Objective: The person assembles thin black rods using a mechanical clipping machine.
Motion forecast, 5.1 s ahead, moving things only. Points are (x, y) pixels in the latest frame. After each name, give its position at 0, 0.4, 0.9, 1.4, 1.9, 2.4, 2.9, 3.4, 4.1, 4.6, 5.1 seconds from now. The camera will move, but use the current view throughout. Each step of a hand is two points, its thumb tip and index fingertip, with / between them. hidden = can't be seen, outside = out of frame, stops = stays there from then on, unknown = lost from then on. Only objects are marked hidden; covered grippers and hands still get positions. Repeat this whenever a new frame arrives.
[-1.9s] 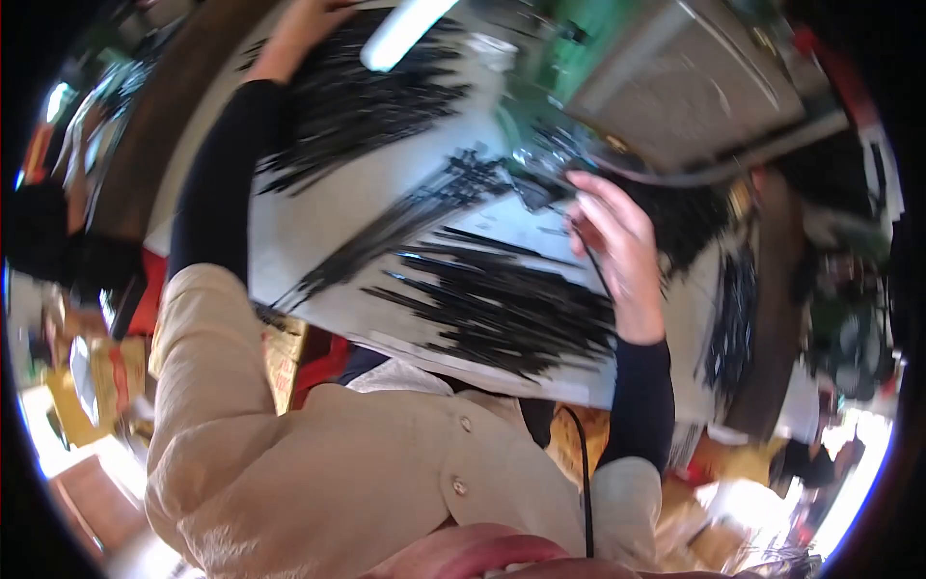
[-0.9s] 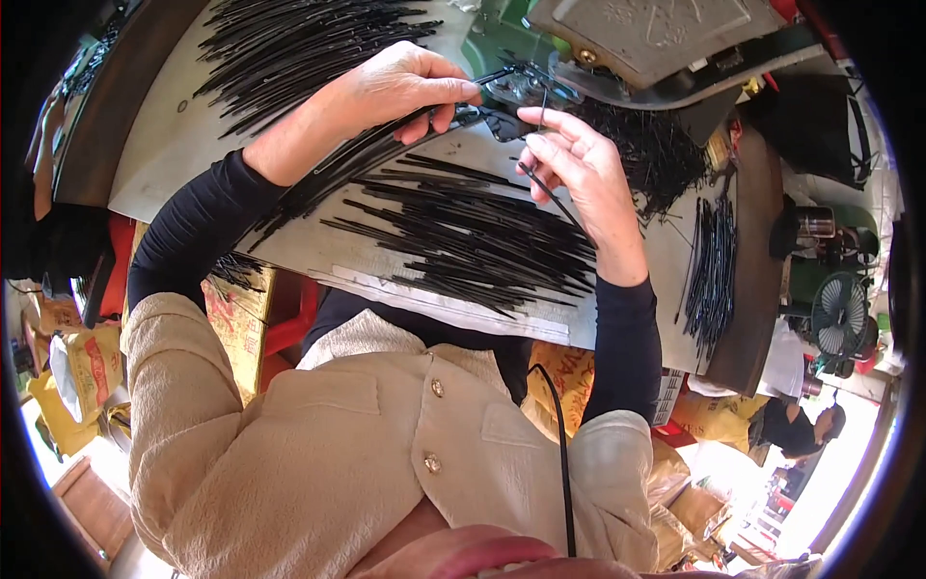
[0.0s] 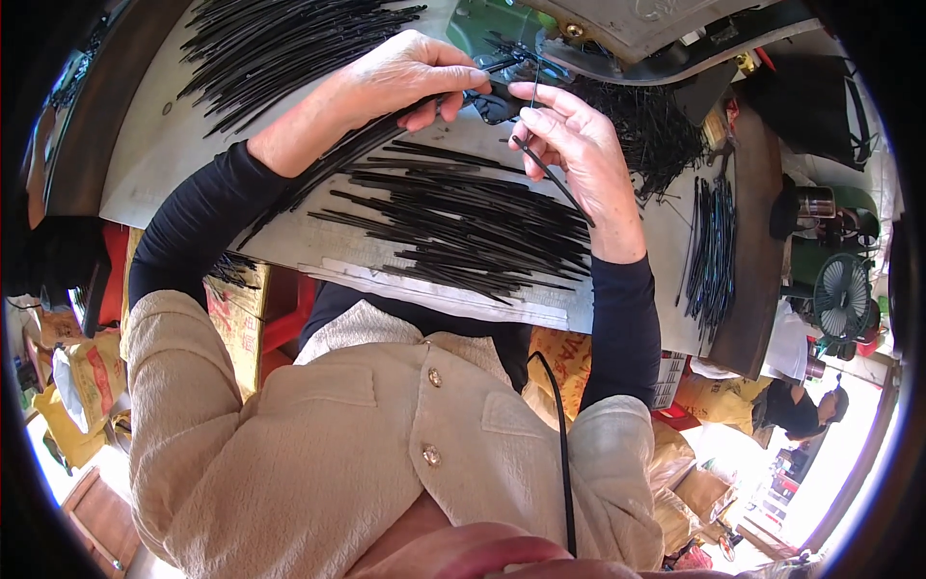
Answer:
black channel rod with wire link: (554, 178) (554, 178) (555, 177) (524, 118) (532, 110) (542, 97) (543, 63) (544, 68) (497, 110) (543, 151) (530, 161)
black hinged rib rod: (463, 75) (465, 76) (466, 73) (490, 95) (512, 103) (522, 89) (528, 56) (528, 61) (491, 104) (537, 141) (525, 151)
left hand: (485, 79)/(481, 95) (485, 79)/(481, 95) (489, 74)/(481, 91) (497, 102)/(481, 119) (496, 116)/(472, 138) (497, 105)/(484, 110) (505, 39)/(473, 65) (505, 47)/(481, 69) (495, 89)/(471, 111) (362, 101)/(356, 101) (365, 103)/(357, 103)
right hand: (532, 111)/(513, 94) (529, 112)/(513, 93) (528, 109)/(509, 95) (504, 130)/(492, 130) (552, 106)/(525, 93) (567, 96)/(543, 84) (592, 83)/(579, 77) (603, 85)/(585, 76) (520, 135)/(525, 119) (535, 136)/(523, 106) (525, 144)/(512, 122)

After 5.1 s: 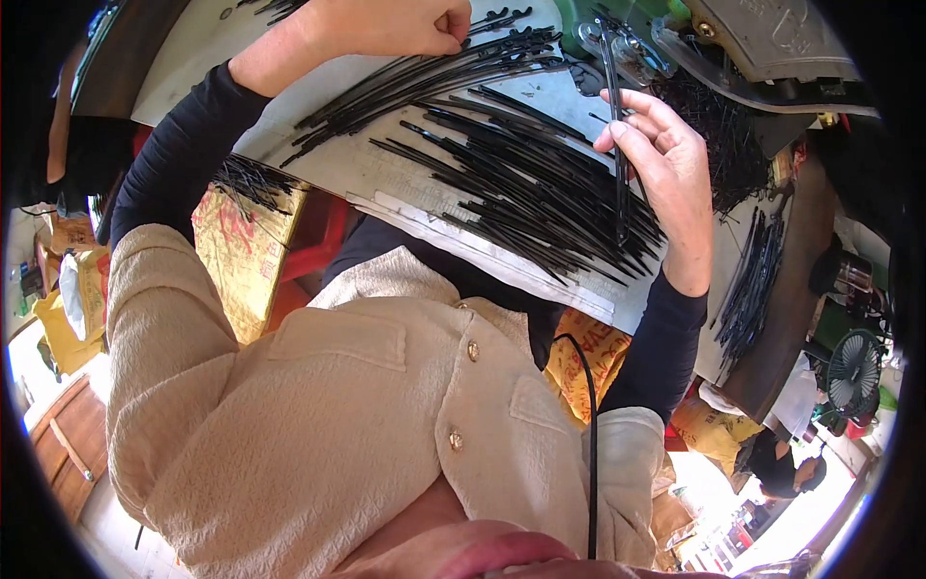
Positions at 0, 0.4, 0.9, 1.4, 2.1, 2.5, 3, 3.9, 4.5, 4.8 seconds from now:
black channel rod with wire link: (619, 145) (616, 146) (609, 146) (603, 150) (603, 153) (608, 152) (602, 146) (604, 149) (629, 169) (628, 162)
black hinged rib rod: (616, 133) (614, 134) (608, 138) (603, 141) (601, 145) (608, 144) (605, 137) (605, 143) (602, 145) (599, 137)
thin black rod with end clip: (398, 69) (359, 71) (363, 58) (397, 42) (476, 54) (491, 66) (510, 72) (515, 75) (531, 119) (525, 112)
left hand: (459, 40)/(448, 39) (471, 25)/(462, 20) (459, 35)/(451, 29) (487, 23)/(497, 19) (587, 39)/(593, 37) (604, 39)/(614, 33) (631, 40)/(637, 37) (636, 45)/(614, 59) (630, 49)/(622, 63) (628, 42)/(628, 59)
right hand: (620, 126)/(608, 101) (618, 127)/(601, 100) (613, 127)/(596, 102) (608, 128)/(591, 102) (608, 124)/(596, 105) (616, 125)/(600, 103) (621, 112)/(611, 90) (629, 97)/(614, 91) (631, 92)/(620, 87) (632, 85)/(620, 81)

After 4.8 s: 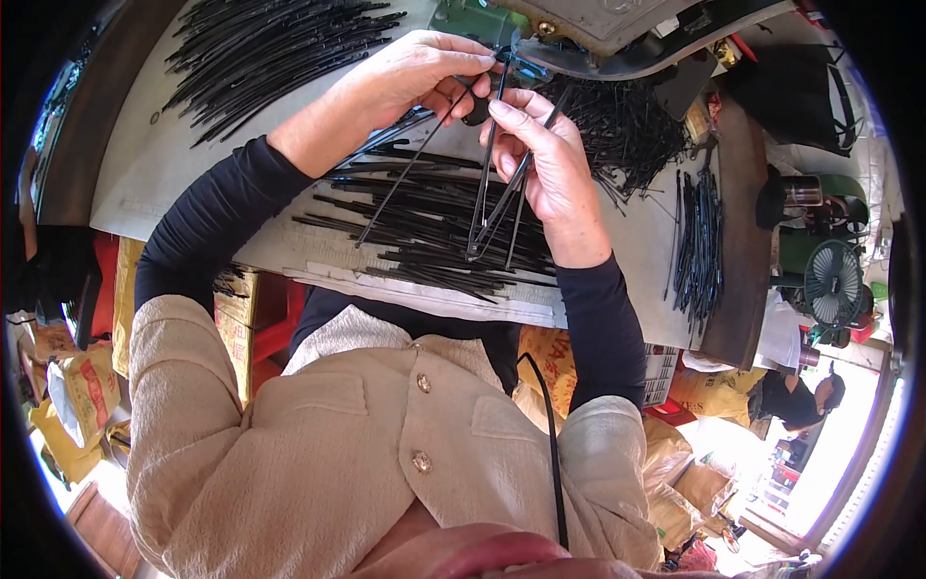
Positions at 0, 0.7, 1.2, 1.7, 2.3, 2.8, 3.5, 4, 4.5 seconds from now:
black channel rod with wire link: (519, 172) (523, 170) (527, 172) (532, 173) (526, 169) (516, 169) (535, 167) (552, 194) (688, 225)
black hinged rib rod: (486, 159) (491, 158) (497, 158) (505, 159) (497, 157) (489, 157) (521, 168) (546, 188) (684, 221)
thin black rod with end clip: (414, 158) (419, 156) (419, 157) (420, 155) (433, 157) (434, 159) (495, 194) (553, 207) (672, 244)
left hand: (491, 62)/(499, 77) (492, 56)/(502, 72) (493, 57)/(503, 74) (494, 59)/(502, 78) (500, 60)/(491, 91) (497, 62)/(488, 94) (505, 70)/(495, 93) (503, 88)/(501, 107) (463, 135)/(452, 133)
right hand: (502, 101)/(494, 101) (505, 100)/(497, 100) (505, 101)/(498, 101) (507, 105)/(501, 103) (503, 99)/(496, 96) (502, 97)/(492, 99) (514, 103)/(493, 112) (548, 155)/(517, 156) (677, 222)/(697, 200)

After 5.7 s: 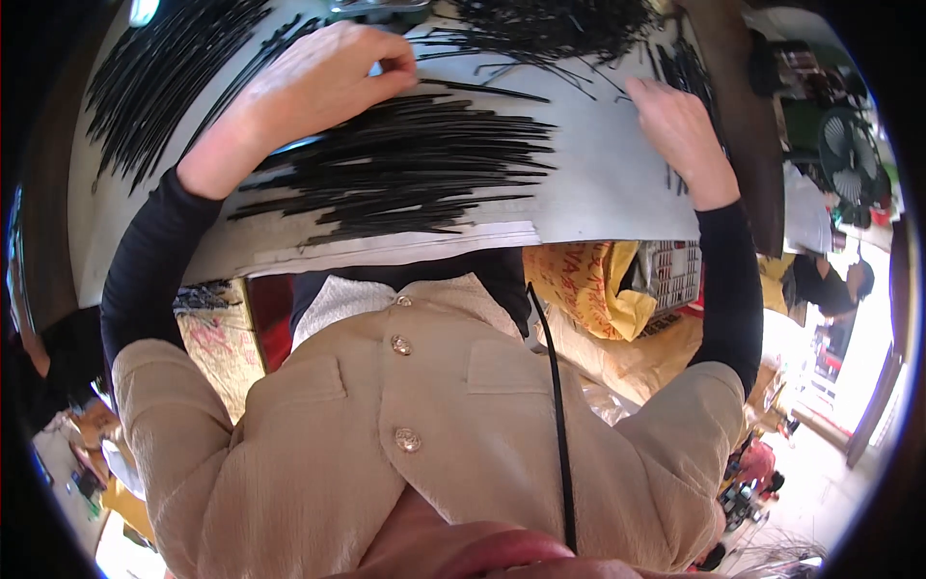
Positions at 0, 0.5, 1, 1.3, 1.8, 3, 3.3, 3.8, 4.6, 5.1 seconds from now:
short black wire link: (613, 84) (616, 81) (563, 98) (561, 107) (499, 65) (454, 38) (457, 33) (447, 30) (429, 13) (418, 3)
black channel rod: (485, 88) (471, 94) (483, 96) (481, 93) (441, 75) (399, 65) (407, 66) (368, 32) (346, 26) (344, 21)
left hand: (405, 78)/(396, 70) (435, 74)/(425, 66) (474, 86)/(457, 79) (481, 87)/(474, 74) (429, 73)/(427, 65) (405, 67)/(393, 59) (412, 58)/(398, 53) (383, 29)/(377, 39) (364, 20)/(361, 36) (360, 16)/(358, 30)
right hand: (649, 103)/(642, 92) (652, 110)/(646, 92) (584, 105)/(583, 99) (584, 113)/(583, 109) (519, 61)/(503, 57) (466, 43)/(461, 49) (471, 35)/(463, 37) (466, 42)/(460, 45) unknown

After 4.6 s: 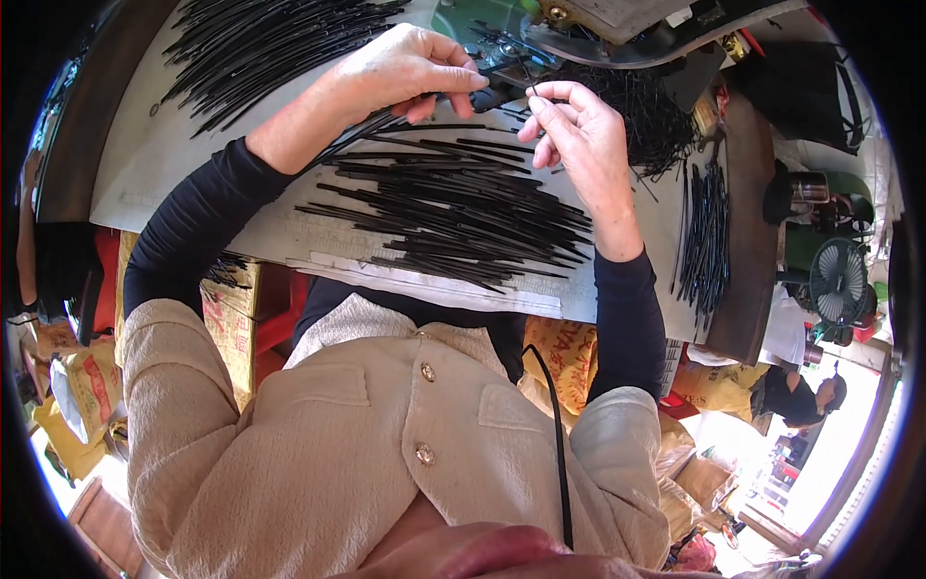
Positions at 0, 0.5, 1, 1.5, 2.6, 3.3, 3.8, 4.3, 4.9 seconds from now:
short black wire link: (533, 92) (527, 79) (527, 74) (526, 67) (526, 68) (520, 62) (568, 90) (543, 67) (524, 67)
black channel rod: (466, 77) (466, 72) (466, 67) (465, 61) hidden (462, 60) (542, 119) (518, 123) (544, 148)

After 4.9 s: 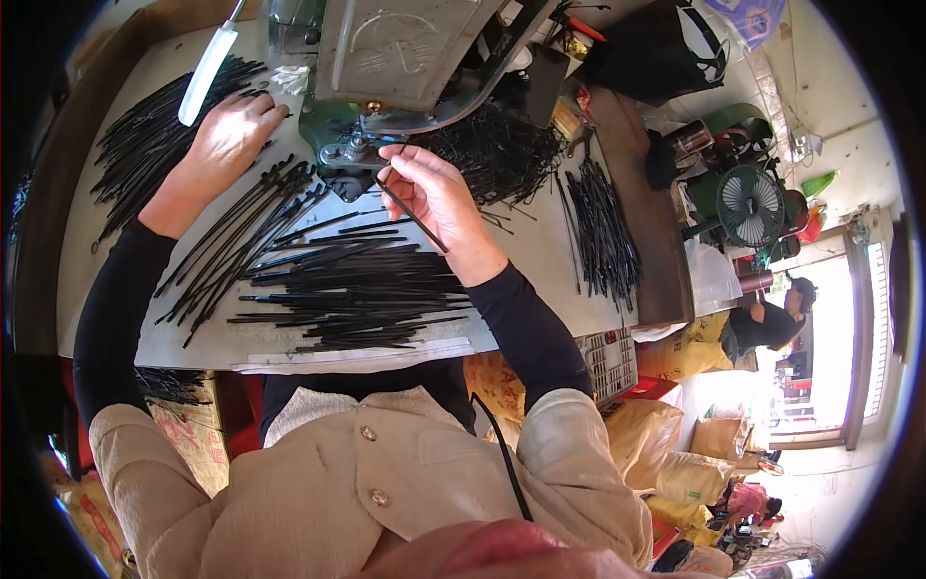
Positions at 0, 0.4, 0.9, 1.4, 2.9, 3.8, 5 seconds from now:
short black wire link: (376, 151) (366, 163) (372, 167) (365, 166) (371, 163) (370, 174) hidden
black channel rod: (411, 214) (405, 223) (409, 241) (409, 239) (412, 229) (354, 188) (379, 141)
black hinged rib rod: (239, 162) (250, 149) (294, 187) (304, 197) (310, 184) (330, 192) (360, 134)
left hand: (265, 127)/(280, 110) (279, 133)/(291, 116) (325, 145)/(341, 135) (344, 146)/(359, 136) (355, 135)/(356, 139) (362, 169)/(356, 177) (340, 127)/(328, 156)
right hand: (402, 158)/(385, 155) (390, 165)/(374, 167) (373, 188)/(358, 186) (368, 187)/(354, 189) (373, 176)/(357, 180) (369, 188)/(362, 197) (430, 131)/(415, 130)

